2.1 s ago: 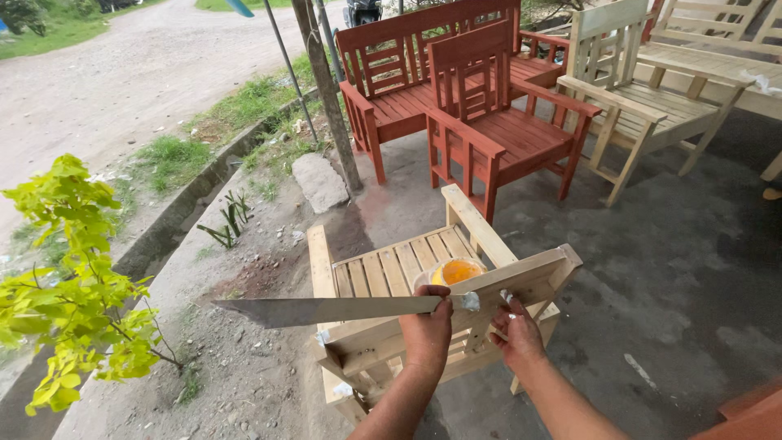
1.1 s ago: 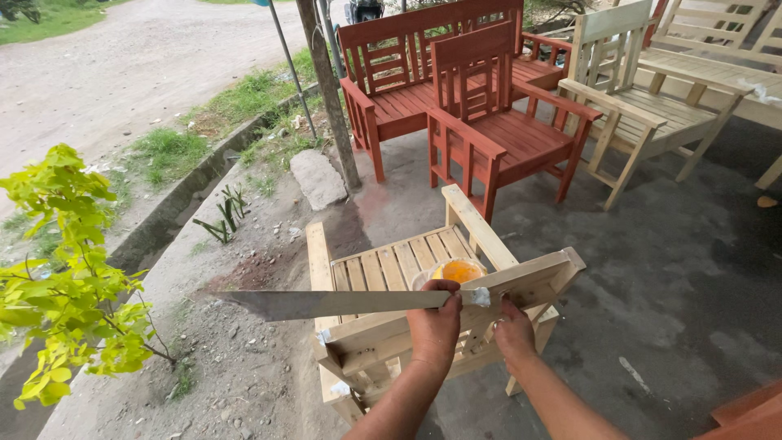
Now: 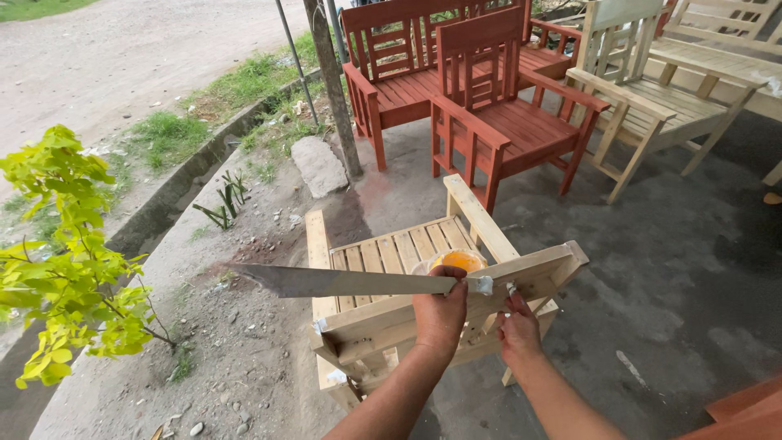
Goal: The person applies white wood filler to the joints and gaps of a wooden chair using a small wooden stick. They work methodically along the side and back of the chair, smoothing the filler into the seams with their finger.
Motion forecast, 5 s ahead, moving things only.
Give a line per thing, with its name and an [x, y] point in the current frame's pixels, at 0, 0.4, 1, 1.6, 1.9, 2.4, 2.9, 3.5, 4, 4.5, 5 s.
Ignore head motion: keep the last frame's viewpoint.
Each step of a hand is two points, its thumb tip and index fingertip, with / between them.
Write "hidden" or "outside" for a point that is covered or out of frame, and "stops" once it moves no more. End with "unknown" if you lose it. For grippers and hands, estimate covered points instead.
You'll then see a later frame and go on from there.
long flat wooden stick: [357, 282] [354, 286] [341, 292] [339, 296] [341, 296] [339, 294] [336, 296] [333, 308] [332, 325] [316, 345] [298, 360]
left hand: [463, 282]/[461, 276] [461, 282]/[459, 275] [454, 284]/[453, 276] [454, 285]/[452, 277] [457, 286]/[456, 278] [454, 285]/[452, 275] [451, 283]/[449, 275] [450, 287]/[448, 278] [448, 292]/[445, 285] [431, 301]/[429, 294] [417, 308]/[415, 300]
right hand: [509, 301]/[505, 292] [486, 318]/[481, 295] [495, 303]/[492, 293] [488, 312]/[483, 296] [496, 298]/[491, 286] [488, 300]/[478, 290] [489, 304]/[491, 285] [477, 315]/[470, 293] [479, 307]/[472, 290] [485, 317]/[472, 294] [476, 326]/[455, 312]

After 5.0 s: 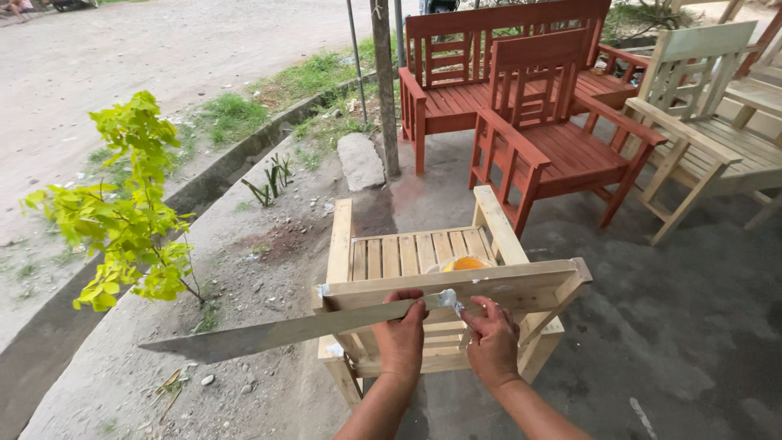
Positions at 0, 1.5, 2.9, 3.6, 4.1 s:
long flat wooden stick: [303, 326] [290, 297] [216, 332] [208, 328] [206, 324]
left hand: [421, 302]/[420, 295] [409, 282]/[409, 276] [345, 304]/[345, 297] [337, 305]/[337, 299] [335, 306]/[336, 298]
right hand: [477, 333]/[459, 315] [502, 293]/[495, 295] [402, 329]/[390, 312] [383, 329]/[375, 317] [387, 342]/[383, 325]

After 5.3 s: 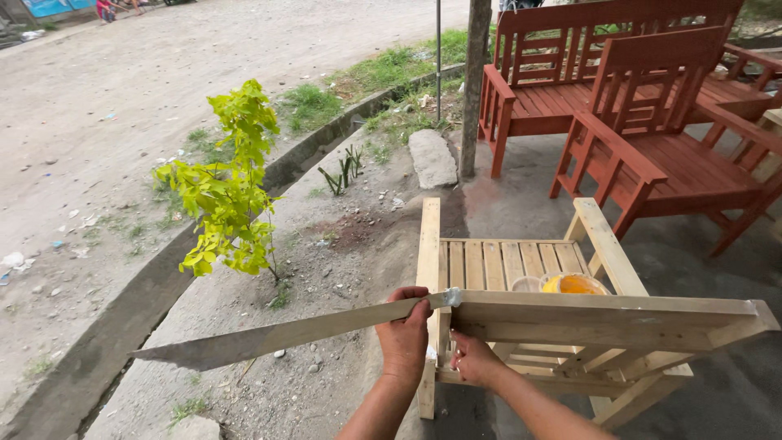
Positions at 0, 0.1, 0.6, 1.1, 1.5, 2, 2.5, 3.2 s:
long flat wooden stick: [301, 331] [301, 333] [280, 346] [277, 348] [276, 339] [273, 340] [261, 342] [270, 343]
left hand: [425, 300]/[425, 292] [424, 300]/[425, 294] [409, 297]/[408, 289] [406, 295]/[405, 288] [410, 294]/[408, 286] [407, 296]/[408, 289] [398, 296]/[397, 288] [407, 297]/[406, 289]
right hand: [454, 360]/[441, 326] [451, 359]/[439, 331] [444, 336]/[440, 332] [451, 327]/[442, 323] [467, 317]/[459, 298] [465, 327]/[457, 311] [451, 329]/[449, 322] [454, 313]/[453, 316]

